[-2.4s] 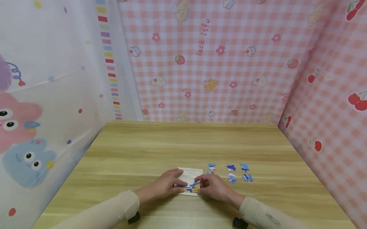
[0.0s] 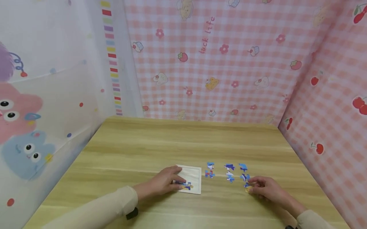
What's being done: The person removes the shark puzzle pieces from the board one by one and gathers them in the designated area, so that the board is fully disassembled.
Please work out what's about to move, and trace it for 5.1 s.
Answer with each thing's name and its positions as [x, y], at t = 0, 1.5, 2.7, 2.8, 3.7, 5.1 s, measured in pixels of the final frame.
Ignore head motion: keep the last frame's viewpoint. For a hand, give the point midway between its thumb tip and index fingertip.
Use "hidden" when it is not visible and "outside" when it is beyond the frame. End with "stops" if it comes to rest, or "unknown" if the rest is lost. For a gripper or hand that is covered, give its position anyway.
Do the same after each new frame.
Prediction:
dark blue, white and yellow puzzle piece: [188, 186] [189, 186] [199, 184] [205, 184] [230, 186] [232, 187]
right hand: [243, 182] [189, 184] [201, 180] [206, 180] [231, 183] [186, 179]

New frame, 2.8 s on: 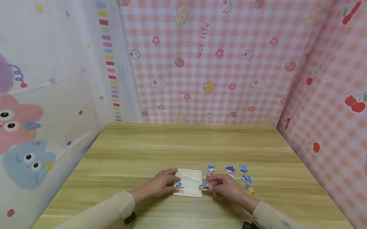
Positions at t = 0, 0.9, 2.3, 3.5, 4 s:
dark blue, white and yellow puzzle piece: [205, 186] [230, 188] stops
right hand: [206, 182] [231, 184] [186, 182] [178, 183] [181, 182]

